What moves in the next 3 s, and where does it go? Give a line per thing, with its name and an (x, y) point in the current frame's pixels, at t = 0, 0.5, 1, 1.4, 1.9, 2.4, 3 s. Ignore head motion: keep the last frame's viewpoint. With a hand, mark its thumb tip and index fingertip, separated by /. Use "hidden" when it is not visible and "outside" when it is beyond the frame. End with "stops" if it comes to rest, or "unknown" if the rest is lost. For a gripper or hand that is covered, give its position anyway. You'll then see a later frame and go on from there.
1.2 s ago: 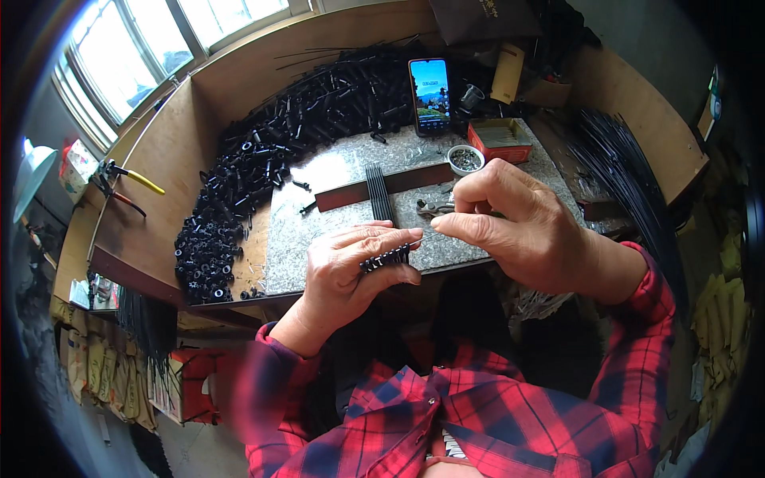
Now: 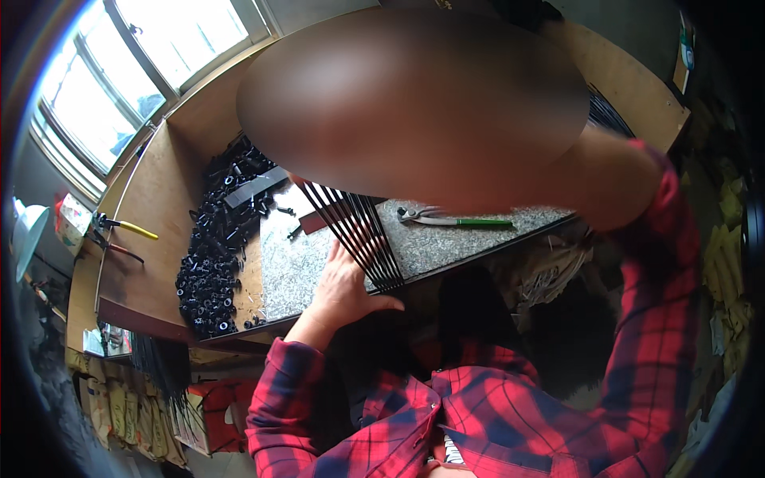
bundle of black umbrella ribs: (347, 217) (317, 158) (361, 281) (381, 269) (454, 174) (393, 254) (378, 263)
left hand: (399, 302)/(383, 239) (386, 245)/(388, 237) (318, 278)/(331, 273) (364, 294)/(382, 281) (399, 352)/(396, 350) (388, 332)/(384, 333) (361, 262)/(311, 199)
right hand: (309, 171)/(315, 152) outside (385, 320)/(374, 312) (428, 220)/(406, 238) (446, 118)/(440, 148) (390, 311)/(397, 303) (385, 324)/(396, 313)

